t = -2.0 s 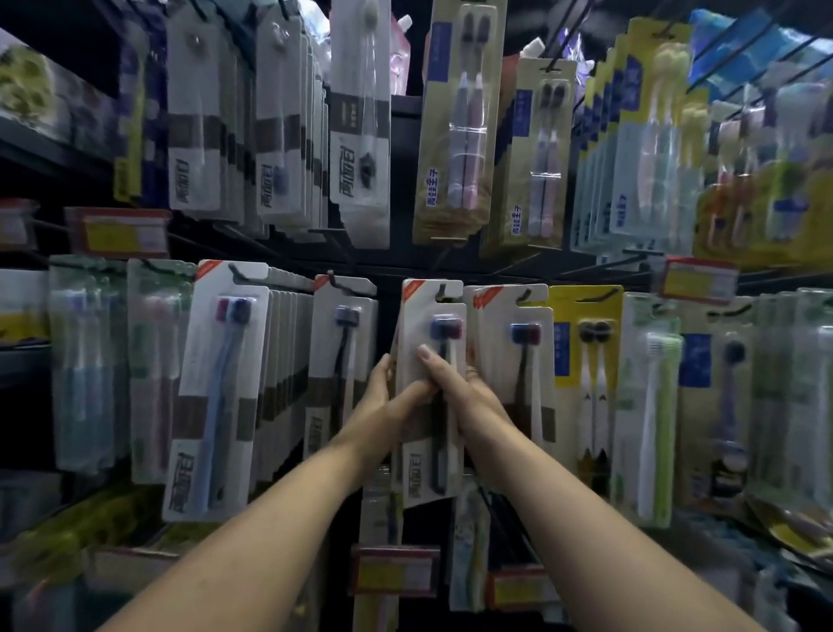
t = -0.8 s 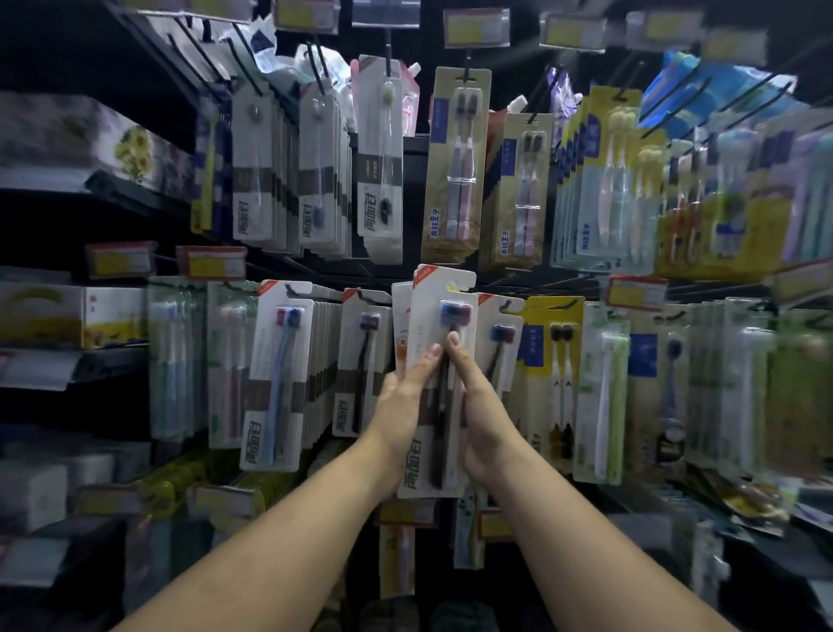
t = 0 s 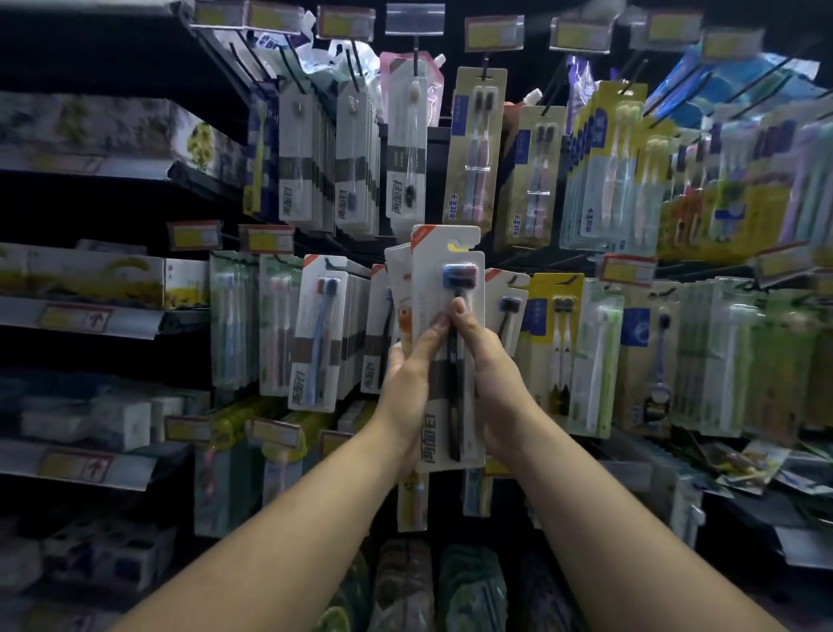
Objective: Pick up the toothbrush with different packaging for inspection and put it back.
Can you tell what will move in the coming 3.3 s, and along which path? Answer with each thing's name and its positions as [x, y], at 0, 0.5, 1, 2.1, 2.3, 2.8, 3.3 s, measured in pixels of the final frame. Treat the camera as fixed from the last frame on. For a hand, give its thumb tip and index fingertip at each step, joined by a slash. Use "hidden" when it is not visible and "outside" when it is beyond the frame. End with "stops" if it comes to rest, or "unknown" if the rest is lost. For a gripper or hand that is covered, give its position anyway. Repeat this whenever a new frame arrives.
white twin toothbrush pack: [448, 349] [380, 424] [408, 406] [391, 399] [390, 398] [399, 391] [407, 375]
white twin toothbrush pack: hidden hidden [357, 415] [342, 448] stops
pink kids' toothbrush pack: hidden hidden hidden [342, 400] [344, 409] [359, 428] [370, 416]
left hand: [448, 318]/[431, 323] [369, 386]/[395, 398] [390, 397]/[406, 413] [354, 410]/[382, 401] [342, 424]/[392, 405] [326, 436]/[375, 402] [326, 396]/[370, 397]
right hand: [450, 301]/[442, 316] [361, 392]/[403, 381] [408, 374]/[407, 382] [384, 362]/[386, 381] [379, 368]/[375, 390] [389, 360]/[385, 388] [398, 346]/[394, 371]

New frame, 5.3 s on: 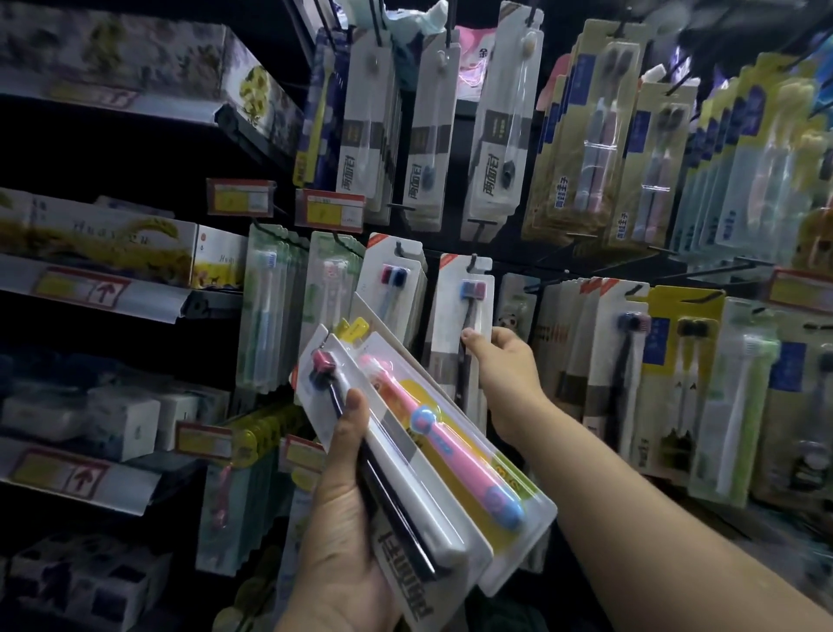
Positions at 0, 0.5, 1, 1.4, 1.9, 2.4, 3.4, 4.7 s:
white twin toothbrush pack: [459, 341] [448, 332] [455, 321] [455, 321] [455, 321] hidden hidden hidden
white twin toothbrush pack: hidden [361, 465] [358, 461] [396, 379] [428, 360] [474, 340] [451, 334] [451, 334]
pink kids' toothbrush pack: hidden [404, 421] [387, 415] [385, 465] [399, 471] [398, 473] [393, 497] outside
right hand: [470, 329]/[463, 333] [434, 315]/[451, 319] [351, 504]/[363, 409] [399, 389]/[418, 368] [435, 376]/[448, 364] [474, 359]/[498, 342] [410, 384]/[414, 389] outside

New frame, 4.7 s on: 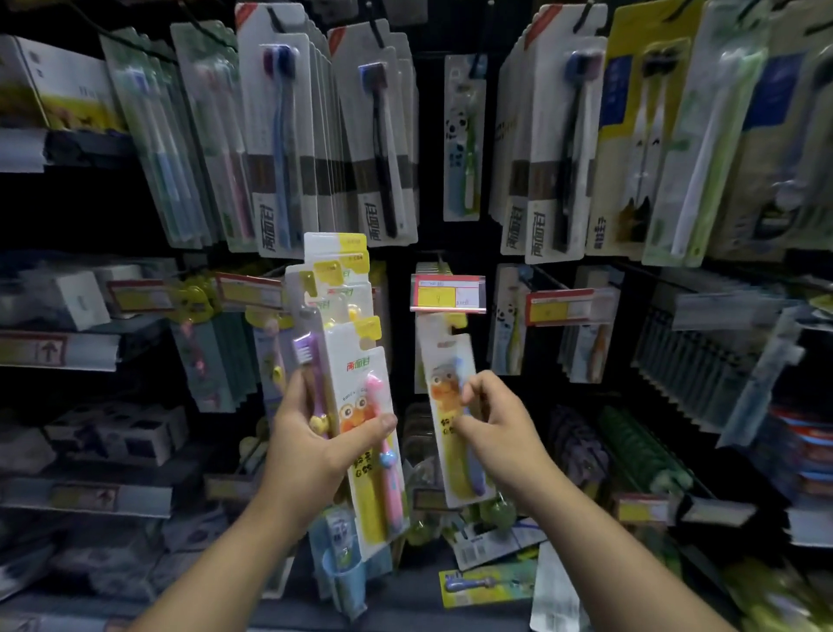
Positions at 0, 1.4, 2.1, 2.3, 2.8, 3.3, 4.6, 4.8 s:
pink kids' toothbrush pack: [368, 450] [354, 485] [348, 475] [358, 473] [370, 471] [385, 473] [373, 469] [372, 469]
blue kids' toothbrush pack: [454, 414] [422, 336] [422, 336] [422, 336] [422, 336] [422, 336] hidden hidden
yellow kids' toothbrush pack: hidden [366, 376] [385, 380] [384, 365] [368, 346] stops
yellow kids' toothbrush pack: hidden hidden hidden hidden [339, 351] [363, 344] [430, 370] [425, 373]
purple kids' toothbrush pack: [312, 397] [309, 439] [301, 432] [310, 433] [323, 432] [339, 431] [332, 428] [332, 429]
left hand: [393, 428]/[355, 367] [367, 453]/[351, 426] [361, 440]/[340, 420] [369, 442]/[349, 418] [383, 442]/[361, 409] [396, 447]/[375, 410] [381, 440]/[367, 417] [381, 438]/[367, 416]
right hand: [460, 420]/[464, 408] [368, 421]/[363, 434] [399, 379]/[394, 386] [402, 359]/[394, 370] [371, 392]/[365, 404] [395, 412]/[387, 420] [462, 375]/[451, 380] [460, 375]/[446, 379]

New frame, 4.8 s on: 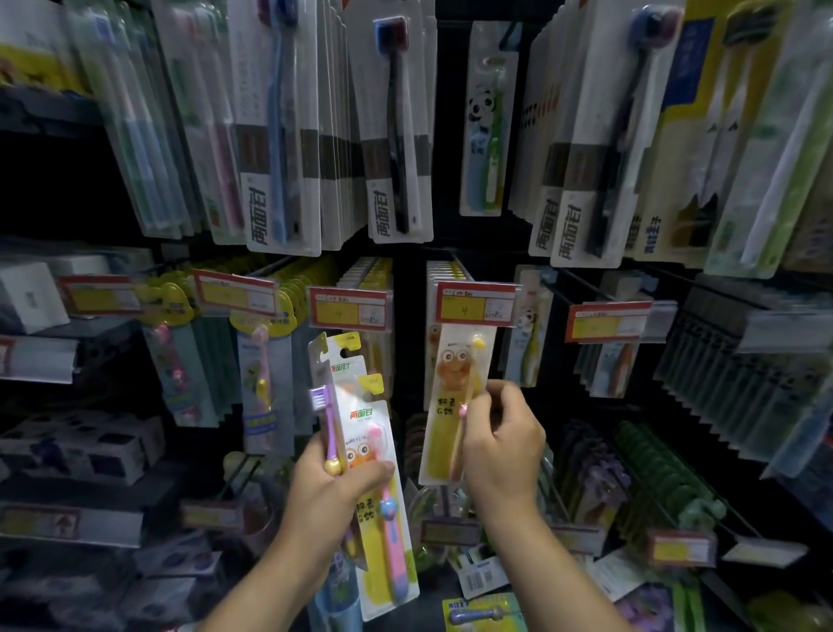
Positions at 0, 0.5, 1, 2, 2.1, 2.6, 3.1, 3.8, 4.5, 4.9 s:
pink kids' toothbrush pack: [379, 506] [374, 501] [376, 501] [336, 547] [330, 551] [333, 536] [313, 520] [294, 538] [277, 556] [297, 528]
yellow kids' toothbrush pack: [454, 404] [455, 399] [444, 353] stops
yellow kids' toothbrush pack: [349, 367] [336, 367] [341, 364] [281, 389] [285, 389] [332, 423] [358, 413] [326, 422] [302, 422] [302, 413]
purple kids' toothbrush pack: [332, 456] [325, 456] [329, 454] [281, 474] [276, 479] [260, 472] [244, 465] [241, 462] [254, 472] [268, 459]
left hand: [390, 470]/[372, 440] [385, 463]/[368, 430] [390, 466]/[374, 431] [350, 509]/[348, 460] [347, 516]/[343, 463] [339, 506]/[344, 460] [314, 477]/[300, 456] [293, 461]/[290, 428] [255, 436]/[282, 467] [265, 429]/[291, 428]
right hand: [482, 395]/[467, 399] [481, 386]/[465, 395] [405, 399]/[407, 409] [355, 462]/[345, 468] [352, 468]/[343, 479] [374, 424]/[362, 439] [401, 387]/[389, 405] [379, 381]/[371, 403] stops

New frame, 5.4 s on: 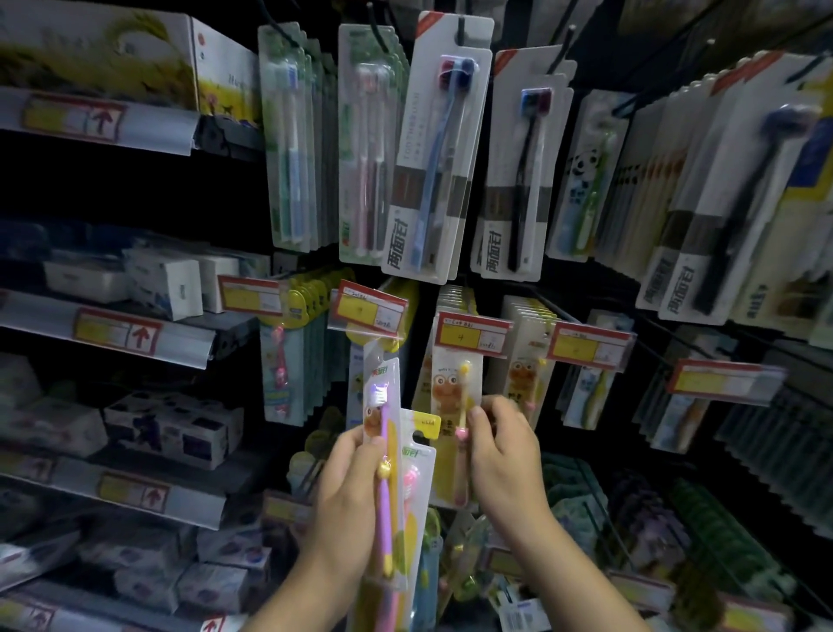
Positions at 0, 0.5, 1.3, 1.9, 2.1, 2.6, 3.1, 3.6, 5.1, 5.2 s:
pink kids' toothbrush pack: [411, 528] [424, 525] [523, 492] [556, 431] [557, 435] [562, 437] [541, 413] [555, 396] hidden hidden
yellow kids' toothbrush pack: [454, 424] [451, 395] [531, 402] stops
purple kids' toothbrush pack: [383, 469] [399, 468] [493, 455] [495, 466] [492, 466] [489, 463] [509, 465] [544, 461] [592, 423] [592, 423]
left hand: [380, 436]/[401, 443] [398, 435]/[417, 449] [468, 432]/[476, 448] [475, 446]/[479, 454] [472, 443]/[474, 450] [472, 441]/[473, 450] [478, 454]/[492, 466] [512, 453]/[531, 444] [546, 438]/[519, 392] [572, 451]/[549, 401]
right hand: [477, 406]/[466, 424] [461, 381]/[464, 403] [534, 450]/[518, 445] [569, 389]/[550, 381] [569, 386]/[558, 368] [577, 385]/[571, 365] [560, 365]/[545, 403] [548, 437]/[541, 437] [581, 441]/[596, 390] [595, 441]/[606, 386]

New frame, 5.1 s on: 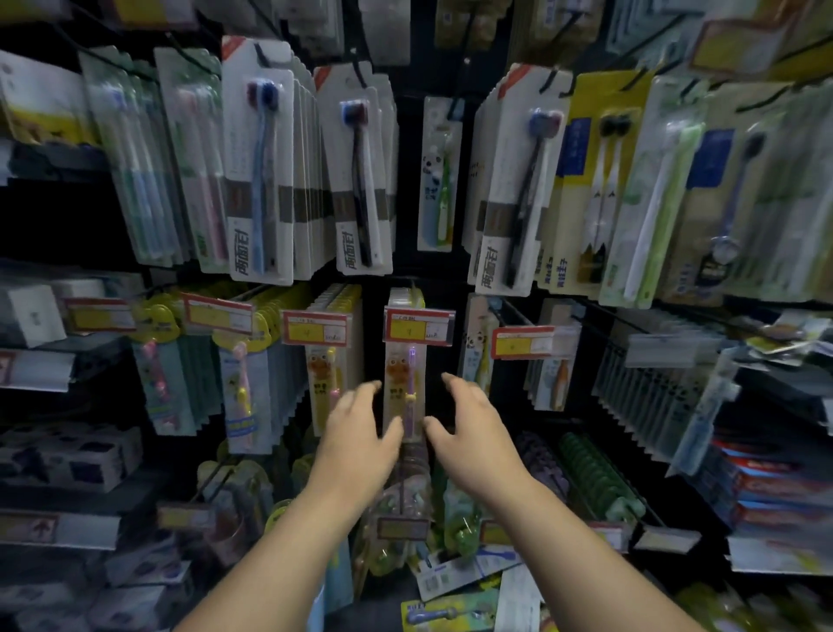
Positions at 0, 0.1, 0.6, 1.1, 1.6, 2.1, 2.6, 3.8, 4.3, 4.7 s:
white twin toothbrush pack: [523, 182] [523, 182] [523, 182] [516, 200] [519, 199] [532, 194] [547, 195] [465, 196] [410, 150] [365, 113]
bunch of assorted toothbrush packs: hidden hidden hidden [488, 180] [489, 174] [495, 156] [503, 152] [365, 166] [247, 134] [196, 88]
left hand: [399, 412]/[379, 375] [409, 419]/[395, 379] [502, 263]/[465, 247] [513, 175]/[460, 183] [525, 158]/[487, 183] [541, 138]/[503, 186] [557, 142]/[518, 187] [462, 117]/[448, 205] [329, 74]/[353, 199] [263, 47]/[221, 83]
right hand: [427, 409]/[444, 365] [430, 408]/[445, 360] [550, 247]/[561, 236] [524, 169]/[524, 192] [528, 161]/[515, 186] [542, 149]/[512, 169] [557, 138]/[520, 167] [447, 91]/[485, 135] [397, 40]/[411, 93] [344, 8]/[366, 60]

